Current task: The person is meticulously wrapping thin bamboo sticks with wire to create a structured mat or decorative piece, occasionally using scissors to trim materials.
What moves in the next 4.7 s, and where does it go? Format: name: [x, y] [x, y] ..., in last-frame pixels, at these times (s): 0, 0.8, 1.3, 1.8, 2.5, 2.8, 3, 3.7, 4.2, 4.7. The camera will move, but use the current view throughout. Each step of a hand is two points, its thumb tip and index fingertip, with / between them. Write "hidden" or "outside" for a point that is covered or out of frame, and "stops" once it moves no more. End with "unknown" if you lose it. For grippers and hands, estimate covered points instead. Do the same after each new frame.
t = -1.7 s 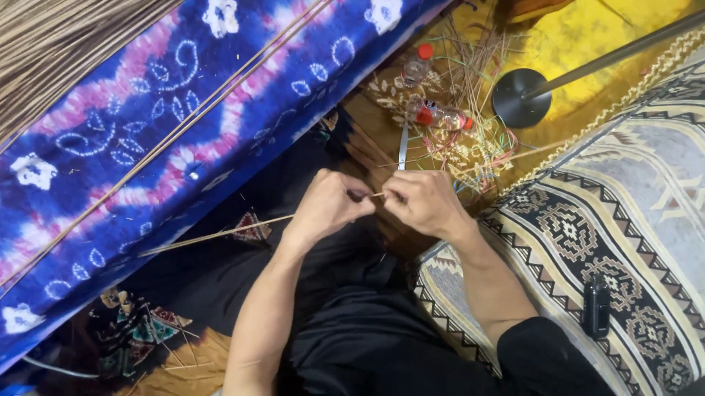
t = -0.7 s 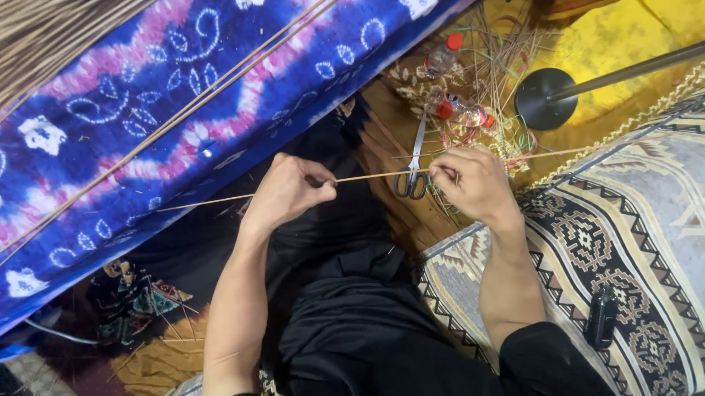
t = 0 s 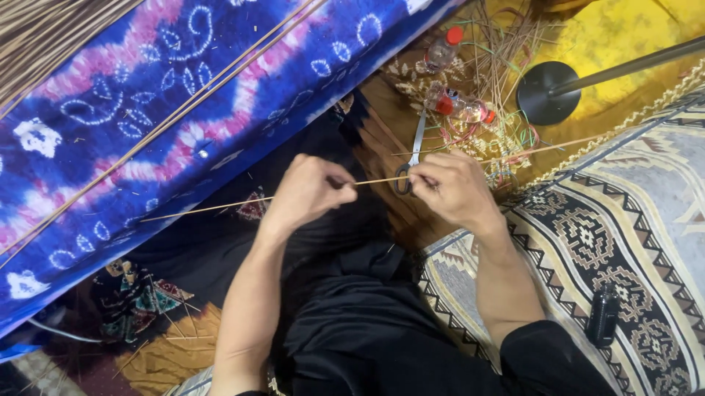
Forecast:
thin bamboo stick: [377, 181] [382, 185] [392, 180] [385, 186] [392, 182] [389, 184] [381, 192] [393, 184] [391, 182] [390, 189]
left hand: [353, 189]/[354, 187] [379, 191]/[384, 192] [327, 198]/[334, 196] [385, 192]/[390, 191] [323, 204]/[329, 201] [367, 194]/[366, 191] [387, 196]/[384, 197] [348, 197]/[351, 195] [350, 192]/[349, 191] [356, 200]/[356, 199]
right hand: [411, 176]/[411, 179] [394, 181]/[401, 188] [411, 175]/[418, 182] [394, 183]/[401, 191] [409, 176]/[418, 185] [400, 182]/[407, 188] [388, 192]/[398, 198] [403, 185]/[404, 188] [405, 181]/[409, 186] [395, 185]/[405, 195]

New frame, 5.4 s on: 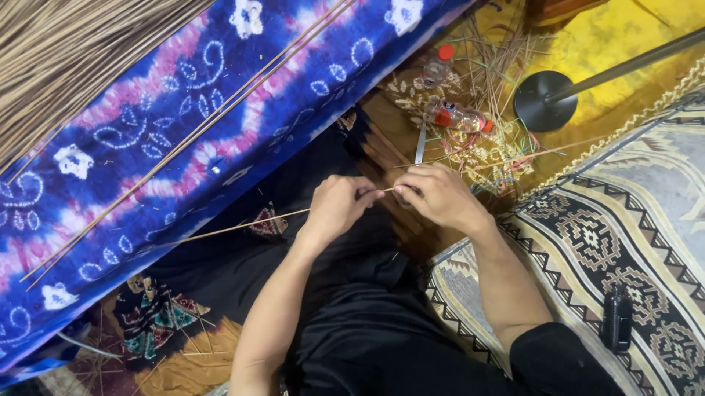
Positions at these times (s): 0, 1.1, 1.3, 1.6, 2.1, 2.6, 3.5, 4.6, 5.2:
thin bamboo stick: [390, 189] [405, 191] [401, 191] [396, 184] [372, 201] [371, 193] [384, 198] [384, 198] [389, 200]
left hand: [378, 195]/[377, 195] [405, 195]/[399, 192] [387, 199]/[390, 198] [361, 194]/[362, 195] [387, 200]/[381, 201] [365, 197]/[365, 195] [375, 208]/[381, 199] [372, 208]/[374, 201] [373, 211]/[374, 208]
right hand: [401, 188]/[400, 192] [439, 182]/[436, 187] [437, 177]/[436, 179] [443, 172]/[442, 171] [422, 195]/[417, 195] [444, 181]/[441, 179] [454, 182]/[450, 181] [445, 190]/[443, 189] [445, 189]/[437, 188]

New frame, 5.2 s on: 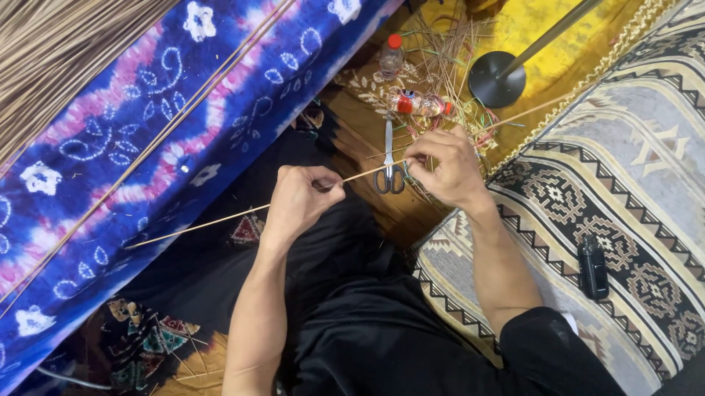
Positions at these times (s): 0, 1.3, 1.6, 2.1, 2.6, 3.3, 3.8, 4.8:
left hand: [341, 187]/[343, 184] [349, 193]/[350, 188] [323, 185]/[330, 180] [322, 190]/[326, 184] [324, 196]/[328, 190] [317, 194]/[324, 190] [316, 194]/[320, 189] [333, 188]/[337, 187]
right hand: [409, 159]/[401, 159] [362, 182]/[363, 181] [371, 162]/[382, 162] [364, 171]/[368, 173] [353, 183]/[359, 184] [364, 175]/[359, 177] [361, 176]/[357, 178] [356, 182]/[365, 183]

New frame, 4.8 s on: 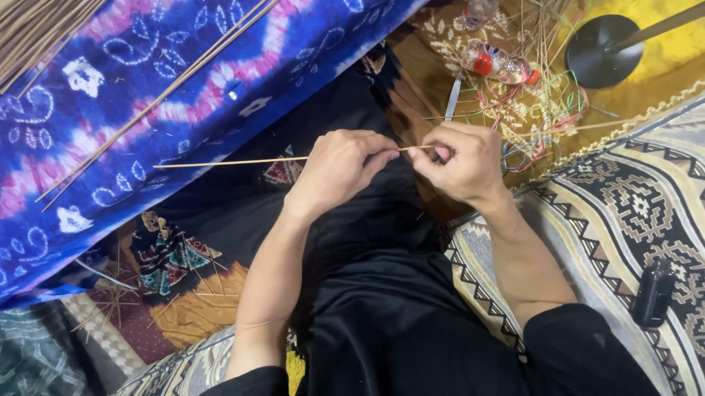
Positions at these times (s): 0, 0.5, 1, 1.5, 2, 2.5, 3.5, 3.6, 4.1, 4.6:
thin bamboo stick: [421, 147] [416, 148] [414, 147] [407, 150] [404, 150] [404, 145] [407, 161] [402, 154] [397, 138] [394, 141]
left hand: [391, 153]/[396, 152] [385, 155]/[390, 152] [379, 154]/[383, 152] [376, 157]/[379, 156] [386, 154]/[387, 156] [379, 149]/[375, 151] [387, 162]/[381, 168] [383, 158]/[381, 161] [364, 145]/[363, 143] [364, 148]/[362, 145]
right hand: [415, 149]/[426, 152] [411, 151]/[419, 153] [418, 149]/[424, 149] [414, 149]/[421, 153] [406, 148]/[418, 152] [425, 143]/[429, 146] [398, 161]/[405, 164] [409, 156]/[410, 158] [435, 135]/[436, 141] [426, 137]/[428, 142]

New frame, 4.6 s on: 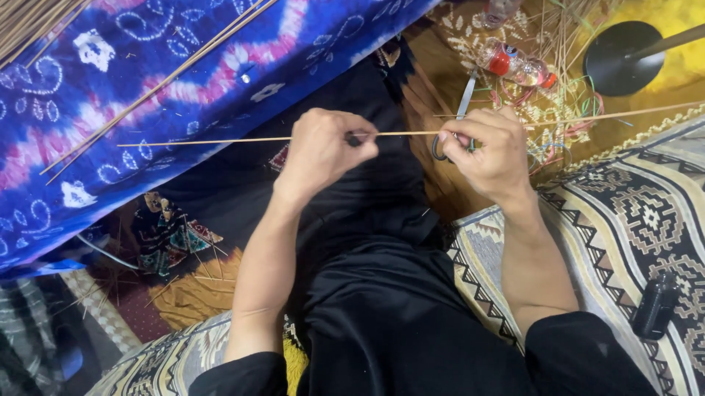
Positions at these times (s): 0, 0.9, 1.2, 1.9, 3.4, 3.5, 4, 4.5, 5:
thin bamboo stick: [408, 133] [409, 138] [411, 139] [422, 139] [395, 145] [392, 146] [360, 165] [296, 106] [240, 5]
left hand: [376, 138]/[374, 135] [379, 142]/[383, 144] [379, 142]/[380, 144] [379, 145]/[376, 147] [350, 150]/[343, 150] [347, 158]/[340, 155] [326, 185]/[317, 197] [250, 131]/[249, 133] [196, 30]/[192, 41]
right hand: [440, 131]/[442, 136] [445, 134]/[446, 137] [439, 138]/[438, 141] [437, 138]/[433, 138] [416, 144]/[412, 141] [415, 143]/[408, 141] [416, 141]/[417, 134] [321, 99]/[322, 94] outside

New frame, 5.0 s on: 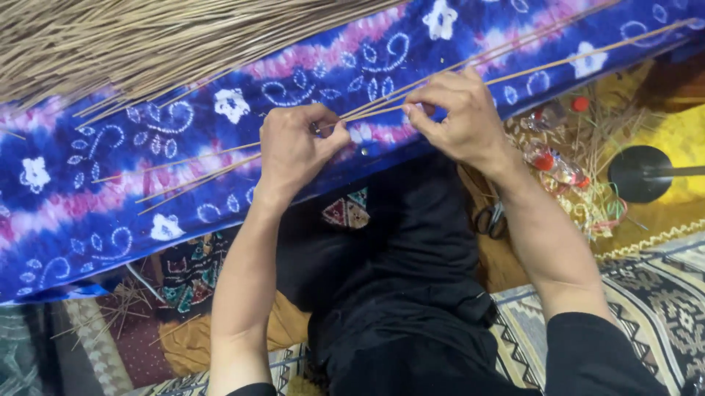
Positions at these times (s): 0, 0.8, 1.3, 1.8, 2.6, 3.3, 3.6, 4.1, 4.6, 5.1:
thin bamboo stick: [391, 109] [389, 73] [393, 72] [393, 74] [389, 75] [385, 74] [381, 73] [375, 79] [366, 103] [379, 120]
left hand: [347, 120]/[338, 126] [353, 88]/[341, 93] [352, 89]/[342, 96] [350, 94]/[341, 99] [351, 94]/[342, 102] [348, 92]/[337, 103] [315, 99]/[309, 104] [190, 162]/[190, 158] [353, 122]/[345, 86] [319, 148]/[319, 142]
right hand: [403, 105]/[406, 105] [402, 69]/[406, 68] [403, 66]/[411, 67] [401, 66]/[411, 68] [402, 69]/[409, 70] [403, 67]/[409, 67] [406, 65]/[412, 67] [406, 68]/[415, 70] [379, 90]/[386, 88] [422, 100]/[426, 101]

